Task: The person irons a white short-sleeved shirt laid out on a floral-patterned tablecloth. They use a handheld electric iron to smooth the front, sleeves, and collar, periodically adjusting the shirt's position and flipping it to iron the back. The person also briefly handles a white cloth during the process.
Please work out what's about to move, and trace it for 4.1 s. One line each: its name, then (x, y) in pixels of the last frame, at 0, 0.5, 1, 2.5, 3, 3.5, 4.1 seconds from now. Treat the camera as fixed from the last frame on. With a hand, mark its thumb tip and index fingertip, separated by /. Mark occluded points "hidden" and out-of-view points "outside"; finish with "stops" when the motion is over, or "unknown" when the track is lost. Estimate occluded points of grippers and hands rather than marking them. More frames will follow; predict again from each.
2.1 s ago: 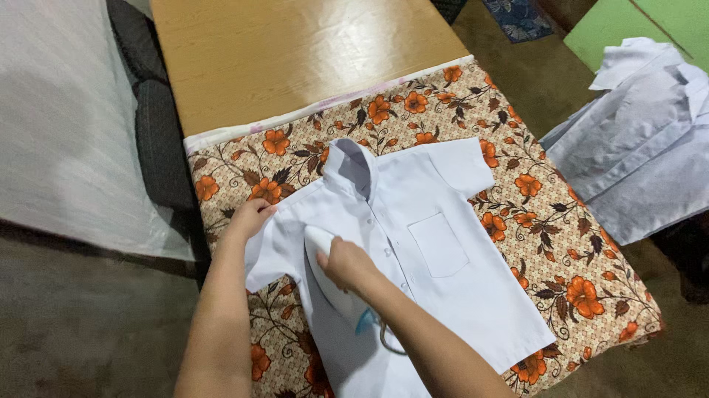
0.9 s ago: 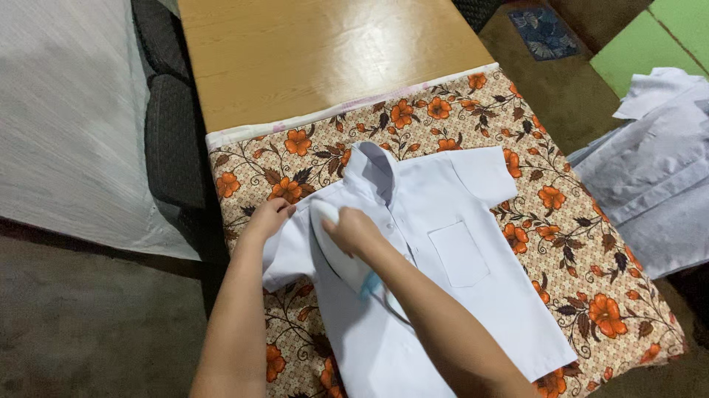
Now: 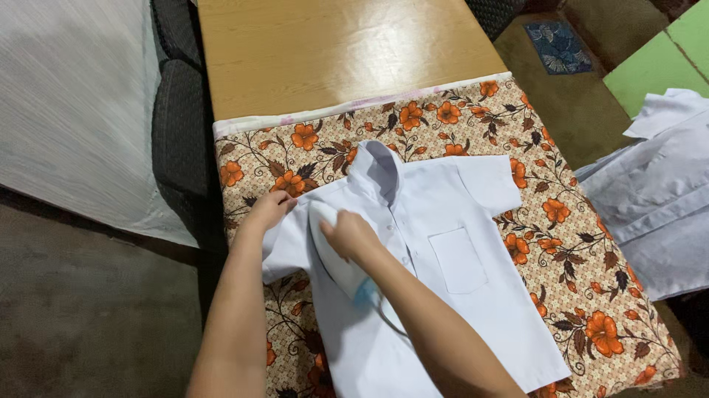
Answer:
white electric iron: (342, 253) (376, 270) (395, 294) (393, 298) (397, 340) (401, 357) (411, 367)
left hand: (295, 202)/(292, 203) (296, 202)/(290, 202) (351, 188)/(353, 180) (377, 181)/(381, 167) (368, 259)/(363, 230) (373, 269)/(367, 236) (372, 270)/(366, 238)
right hand: (322, 225)/(340, 234) (360, 238)/(376, 246) (385, 262)/(402, 271) (402, 269)/(400, 274) (405, 309)/(404, 315) (410, 325)/(407, 333) (423, 341)/(418, 346)

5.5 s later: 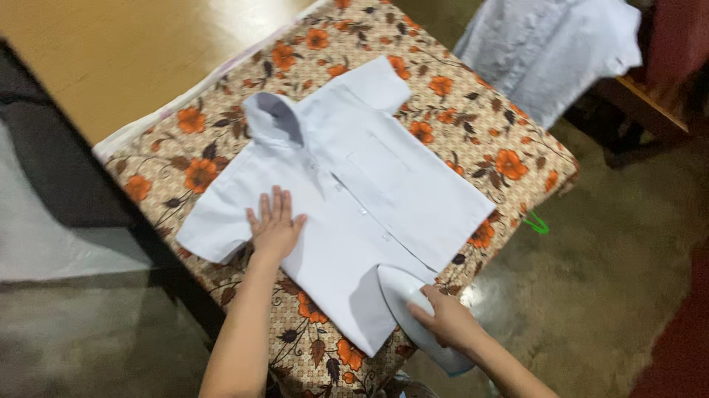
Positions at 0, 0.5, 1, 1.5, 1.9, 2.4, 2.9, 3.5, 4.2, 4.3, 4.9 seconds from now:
white electric iron: (423, 317) (322, 253) (268, 203) (283, 228) (288, 237) (306, 269) (378, 316) (341, 277) (272, 216) (267, 210) (292, 216)
left hand: (304, 215)/(286, 190) (218, 212)/(201, 203) (212, 210)/(206, 208) (210, 210)/(206, 208) (211, 210)/(205, 207) (209, 209)/(202, 206) (213, 209)/(202, 206) (209, 210)/(200, 207) (213, 209)/(209, 209) stops
right hand: (413, 307)/(422, 296) (293, 243)/(311, 236) (238, 197)/(253, 188) (257, 218)/(274, 215) (254, 223)/(282, 223) (284, 260)/(300, 253) (366, 333)/(373, 317) (320, 263)/(337, 260) (246, 199)/(264, 199) (242, 193)/(261, 195) (267, 195)/(284, 202)

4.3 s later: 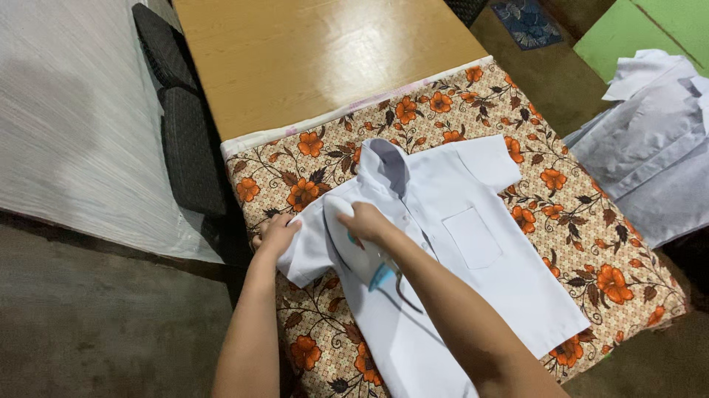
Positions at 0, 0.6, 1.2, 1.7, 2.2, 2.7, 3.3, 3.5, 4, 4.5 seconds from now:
white electric iron: (357, 241) (378, 254) (395, 265) (393, 238) (393, 242) (403, 265) (419, 283) (425, 304) (432, 327) (467, 374)
white short-sleeved shirt with chest pocket: (429, 254) (430, 251) (428, 246) (431, 241) (429, 239) (430, 238) (427, 238) (429, 236) (427, 236) (445, 247)
left hand: (301, 222)/(295, 221) (299, 223)/(292, 219) (391, 174)/(392, 171) (390, 173)/(386, 163) (383, 169)/(384, 170) (383, 169)/(383, 170) (382, 169)/(380, 169) (384, 166)/(382, 168) (383, 168)/(383, 164) (437, 271)/(432, 242)
right hand: (341, 220)/(354, 225) (362, 228)/(372, 238) (394, 237)/(394, 243) (400, 211)/(396, 215) (395, 212)/(392, 220) (412, 242)/(411, 248) (428, 263)/(425, 267) (432, 281)/(429, 285) (442, 307)/(438, 311) (476, 358)/(472, 358)

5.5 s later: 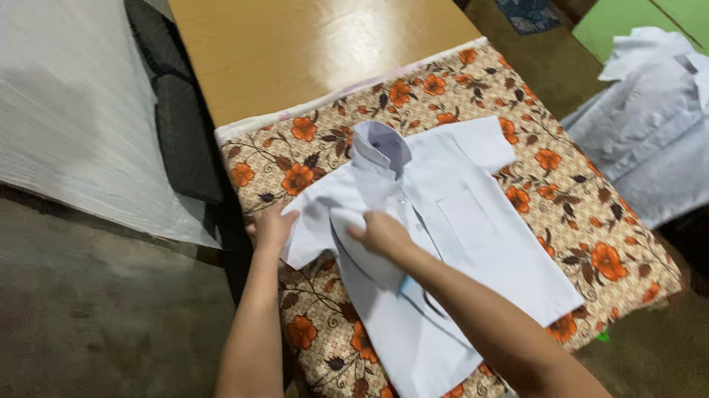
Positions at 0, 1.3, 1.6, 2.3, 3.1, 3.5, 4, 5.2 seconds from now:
white electric iron: (370, 249) (342, 213) (391, 315) (430, 374) (446, 350) (435, 375) (437, 371) (431, 286)
left hand: (298, 212)/(285, 203) (294, 212)/(286, 208) (292, 213)/(283, 207) (291, 221)/(281, 208) (380, 334)/(384, 342) (371, 291)/(368, 301) stops
right hand: (348, 230)/(366, 229) (322, 191)/(340, 188) (374, 296)/(388, 295) (412, 385)/(419, 364) (435, 338)/(446, 331) (418, 362)/(430, 348) (415, 361)/(429, 348) (413, 265)/(430, 265)

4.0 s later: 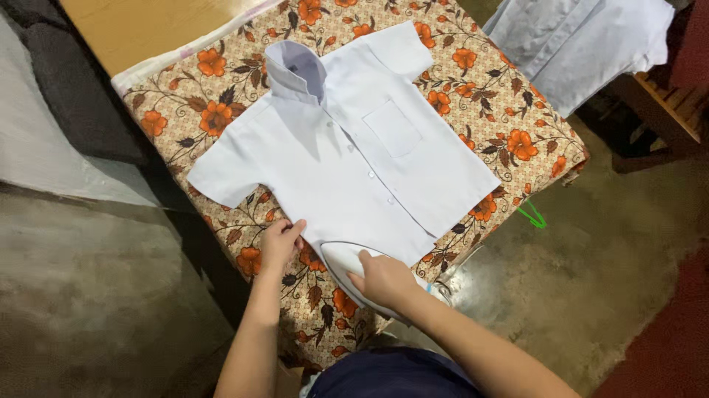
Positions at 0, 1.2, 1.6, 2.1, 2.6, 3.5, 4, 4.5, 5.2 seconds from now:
white electric iron: (371, 279) (360, 206) (360, 255) (364, 270) (371, 225) (380, 258) (376, 274) (338, 212) (251, 160)
left hand: (303, 223)/(300, 233) (302, 223)/(301, 232) (301, 223)/(300, 232) (299, 222)/(298, 231) (300, 223)/(300, 231) (300, 223)/(299, 232) (298, 224)/(297, 235) (287, 224)/(288, 233) (200, 171)/(191, 172)
right hand: (349, 274)/(363, 261) (338, 189)/(357, 187) (344, 245)/(360, 237) (345, 268)/(359, 256) (355, 210)/(373, 210) (367, 230)/(378, 240) (360, 267)/(370, 250) (319, 191)/(337, 192) (238, 169)/(240, 148)

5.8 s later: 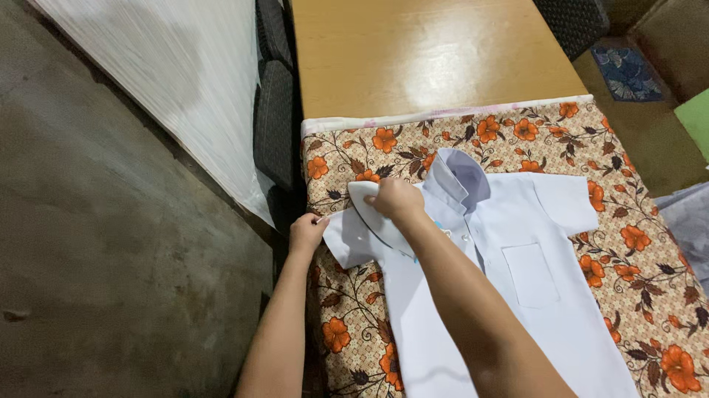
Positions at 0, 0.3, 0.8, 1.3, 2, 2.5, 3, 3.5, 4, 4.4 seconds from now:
white electric iron: (385, 218) (388, 227) (383, 230) (372, 226) (379, 234) (368, 231) (420, 224) (463, 248) (664, 263) (668, 283)
left hand: (328, 220)/(318, 221) (326, 222)/(318, 226) (327, 223)/(320, 228) (322, 219)/(319, 223) (334, 245)/(334, 256) (346, 260)/(342, 267) (350, 258)/(344, 252) (347, 265)/(344, 258) (354, 269)/(351, 261) (349, 271)/(345, 260)
right hand: (365, 201)/(381, 197) (371, 211)/(389, 202) (357, 223)/(374, 214) (347, 222)/(365, 210) (360, 242)/(371, 220) (350, 234)/(363, 215) (404, 205)/(425, 205) (462, 256)/(469, 258) (662, 273)/(682, 276) (657, 286)/(689, 289)

